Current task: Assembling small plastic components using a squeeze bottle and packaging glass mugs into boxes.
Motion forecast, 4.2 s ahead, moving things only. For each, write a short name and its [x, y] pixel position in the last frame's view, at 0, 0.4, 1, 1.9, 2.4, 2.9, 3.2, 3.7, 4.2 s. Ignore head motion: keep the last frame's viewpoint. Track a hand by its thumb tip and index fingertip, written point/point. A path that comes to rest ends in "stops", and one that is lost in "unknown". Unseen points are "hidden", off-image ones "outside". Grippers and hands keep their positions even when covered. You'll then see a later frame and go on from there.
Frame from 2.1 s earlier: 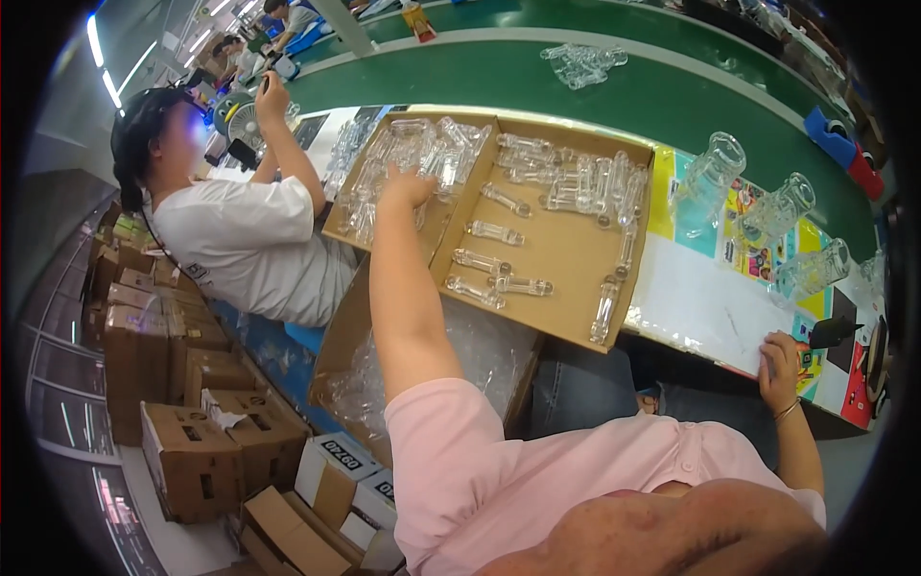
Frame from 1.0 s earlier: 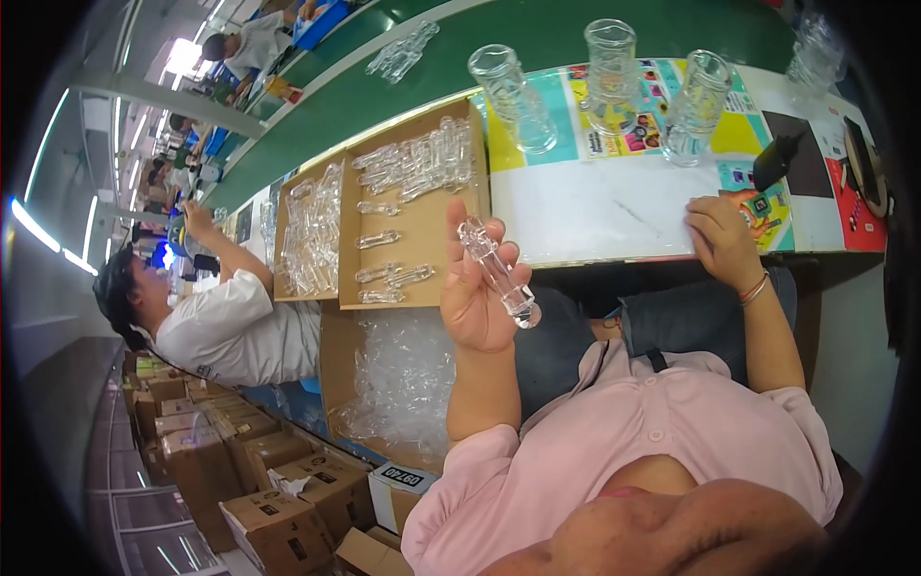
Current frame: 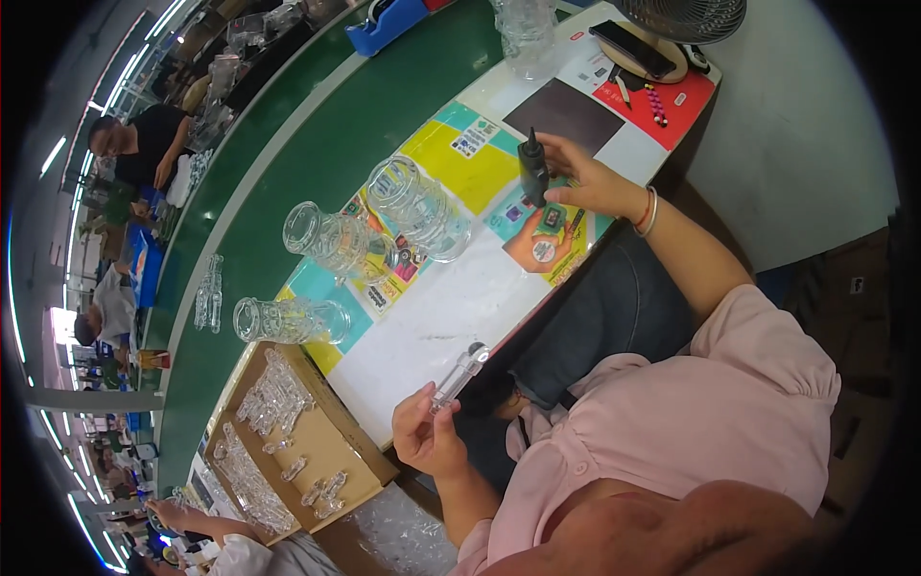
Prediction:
black squeeze bottle: [534, 171] [540, 205] [525, 323] [377, 398] [366, 421] [369, 421] [367, 428] [347, 495] [349, 516]
small clear plastic limb piece: [459, 377] [432, 369] [403, 360] [379, 383] [379, 381] [380, 382] [382, 385] [383, 402] [386, 433]
left hand: [443, 409]/[424, 400] [430, 401]/[411, 398] [414, 400]/[370, 398] [401, 416]/[360, 422] [404, 414]/[362, 421] [407, 416]/[360, 425] [405, 415]/[363, 425] [403, 416]/[361, 423] [391, 451]/[359, 422]
right hand: [551, 194]/[540, 136] [543, 248]/[531, 193] [564, 352]/[530, 276] [361, 435]/[340, 341] [370, 455]/[336, 374] [371, 456]/[338, 376] [378, 467]/[340, 380] [410, 516]/[358, 477] [434, 531]/[392, 521]

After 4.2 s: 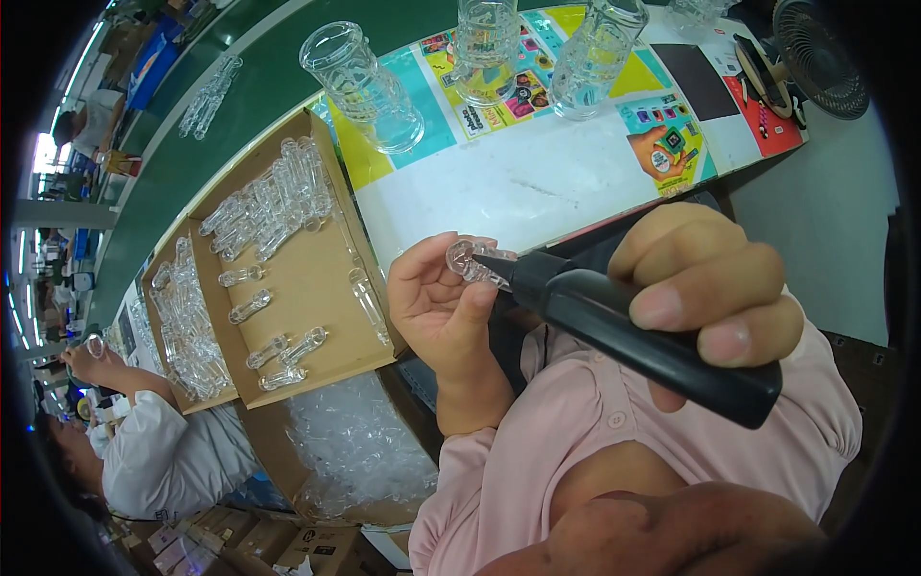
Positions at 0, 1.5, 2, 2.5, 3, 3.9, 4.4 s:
black squeeze bottle: [640, 340] [649, 125] [670, 157] [670, 168] [684, 162] [779, 271] [778, 246]
small clear plastic limb piece: [481, 264] [469, 173] [465, 202] stops
small clear plastic limb piece: [304, 346] [304, 346] [304, 346] [293, 319] [543, 239] [594, 236] [589, 235]
left hand: [491, 289]/[436, 238] [484, 185]/[445, 161] [461, 282]/[437, 253] [324, 320]/[300, 303] [537, 300]/[498, 289] [583, 298]/[536, 297] [580, 294]/[542, 297]
right hand: [654, 405]/[723, 344] [681, 94]/[645, 81] [690, 130]/[654, 115] [685, 139]/[650, 124] [697, 129]/[664, 115] [745, 320]/[777, 225] [730, 293]/[751, 202]

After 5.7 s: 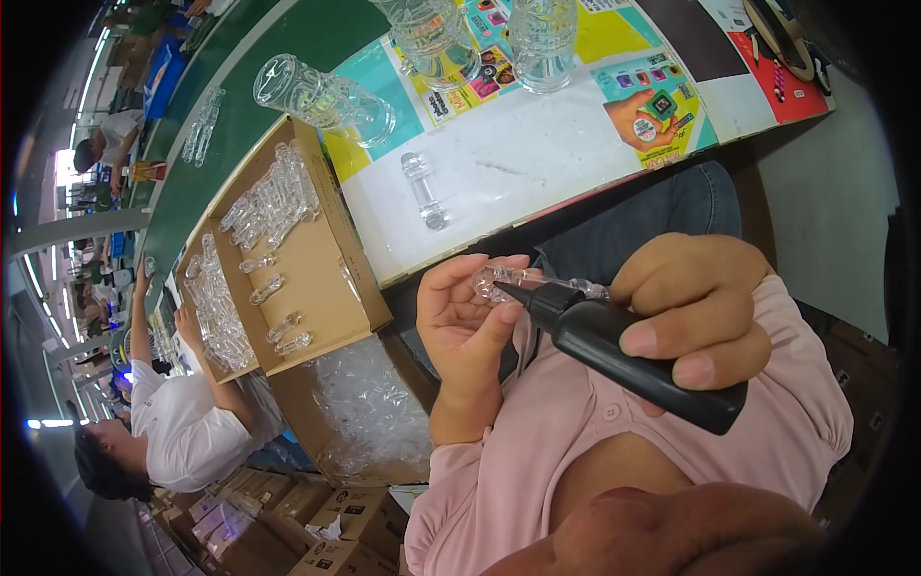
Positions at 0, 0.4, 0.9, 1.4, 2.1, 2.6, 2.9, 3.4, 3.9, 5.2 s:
black squeeze bottle: [633, 357] [631, 358] [657, 163] [660, 50] [671, 55] stops
clear mug-shaped body: [543, 40] [543, 40] [543, 40] [543, 40] [543, 40] [522, 32] [585, 141] [581, 174] [701, 385] [387, 349]
small clear plastic limb piece: [540, 285] [524, 271] [526, 259] [596, 221] [669, 143] [723, 138] [725, 160] [696, 206] hidden [424, 386]
left hand: [518, 309]/[472, 256] [518, 297]/[463, 262] [525, 280]/[480, 262] [560, 236]/[525, 207] [592, 139]/[565, 119] [562, 98]/[496, 66] [598, 238]/[507, 157] [609, 271]/[492, 170] [632, 385]/[655, 335] [410, 382]/[380, 313]
right hand: [634, 395]/[682, 368] [635, 378]/[665, 372] [695, 162]/[652, 121] [665, 65]/[651, 53] [667, 139]/[649, 98] [706, 115]/[681, 85] [696, 140]/[660, 107] [657, 201]/[646, 155] [642, 248]/[583, 293] [425, 183]/[424, 134]

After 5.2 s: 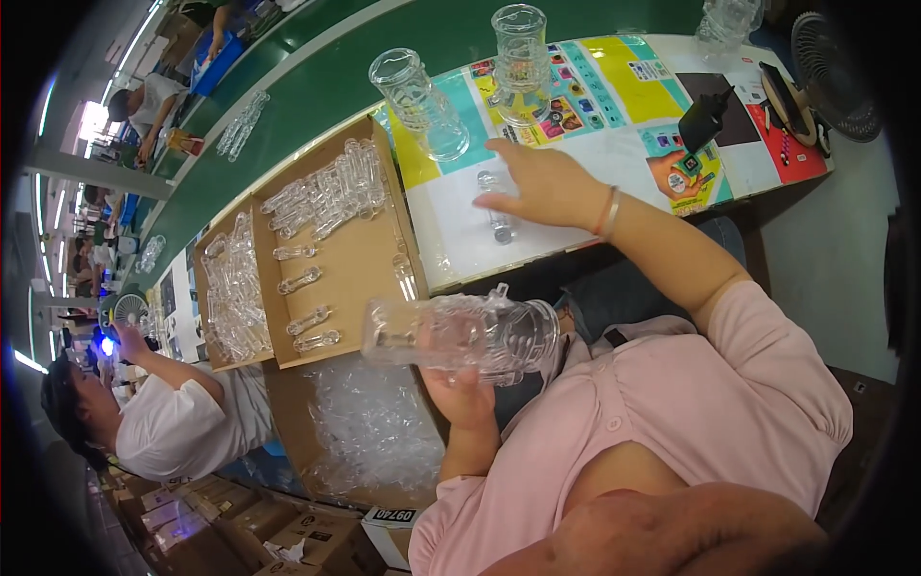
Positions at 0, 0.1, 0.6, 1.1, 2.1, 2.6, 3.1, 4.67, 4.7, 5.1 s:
clear mug-shaped body: [460, 334] [467, 325] [503, 296] [545, 289] [621, 269] [649, 265] [625, 250] [236, 123] [244, 111] [405, 32]
small clear plastic limb piece: [497, 206] [498, 205] [585, 247] [609, 263] [670, 299] [692, 280] [677, 279] hidden hidden [441, 36]
small clear plastic limb piece: [492, 374] [492, 372] [523, 361] [557, 358] [593, 345] [629, 332] [606, 316] hidden hidden [380, 51]
left hand: [467, 376]/[432, 313] [483, 364]/[435, 314] [492, 332]/[470, 276] [534, 329]/[498, 271] [603, 313]/[580, 256] [513, 299]/[573, 241] [490, 255]/[562, 229] [239, 148]/[222, 155] [243, 130]/[231, 135] [395, 37]/[371, 41]
right hand: [495, 200]/[498, 157] [489, 206]/[486, 157] [572, 215]/[531, 230] [603, 256]/[571, 239] [621, 224]/[594, 257] [629, 201]/[592, 252] [606, 190]/[578, 236] [599, 242]/[587, 200] [597, 244]/[584, 204] [598, 239]/[586, 209]

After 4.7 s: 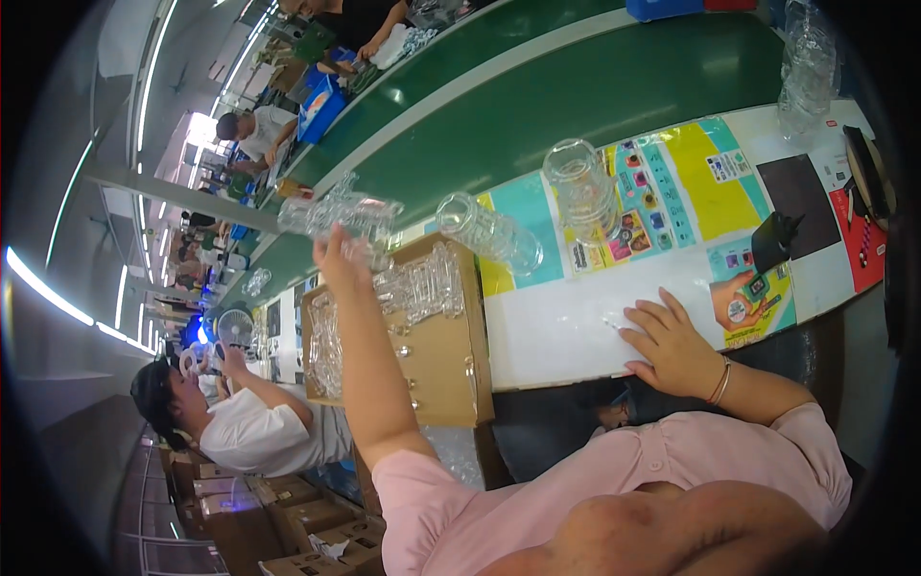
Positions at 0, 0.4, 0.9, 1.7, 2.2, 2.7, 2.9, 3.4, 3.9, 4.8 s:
black squeeze bottle: [773, 242] [773, 242] [773, 242] [773, 242] [773, 242] [776, 243] [766, 310] [735, 350] [717, 326] [698, 339]
clear mug-shaped body: [341, 222] [482, 131] [470, 164] stops
small clear plastic limb piece: hidden [512, 138] [492, 165] stops
small clear plastic limb piece: hidden hidden hidden [315, 317] [565, 327] [586, 329] [590, 336] [609, 378] [600, 372] [588, 379]
left hand: [344, 228]/[335, 225] [481, 131]/[461, 129] [348, 293]/[336, 291] [327, 322]/[317, 320] [575, 333]/[566, 293] [590, 350]/[572, 330] [589, 354]/[576, 335] [600, 399]/[582, 372] [587, 396]/[571, 367] [582, 400]/[567, 371]
right hand: [642, 367]/[634, 331] [645, 362]/[637, 334] [649, 347]/[641, 326] [645, 346]/[638, 327] [788, 278]/[820, 229] [762, 258]/[772, 232] [745, 335]/[746, 297] [722, 388]/[749, 323] [746, 337]/[733, 286] [753, 334]/[717, 308]

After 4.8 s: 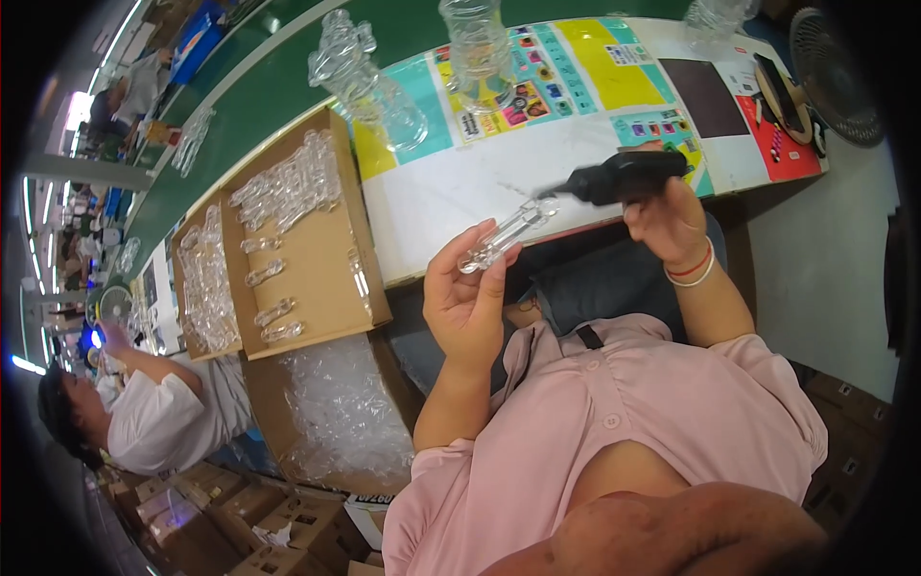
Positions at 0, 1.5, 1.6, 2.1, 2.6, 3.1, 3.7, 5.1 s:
black squeeze bottle: [627, 177] [636, 134] [633, 145] [641, 223] [638, 242] [646, 224] [622, 340] [631, 351]
small clear plastic limb piece: [504, 236] [498, 218] [507, 221] [524, 233] [520, 239] [523, 245] [532, 259] [525, 268]
left hand: [501, 264]/[475, 230] [498, 250]/[456, 231] [508, 255]/[464, 235] [526, 279]/[476, 257] [523, 287]/[476, 267] [522, 288]/[485, 272] [519, 285]/[485, 247] [522, 296]/[490, 266]
right hand: [686, 175]/[638, 155] [662, 113]/[640, 93] [674, 130]/[631, 108] [632, 249]/[651, 172] [628, 267]/[654, 184] [631, 255]/[648, 166] [630, 353]/[662, 348] [628, 364]/[668, 360]

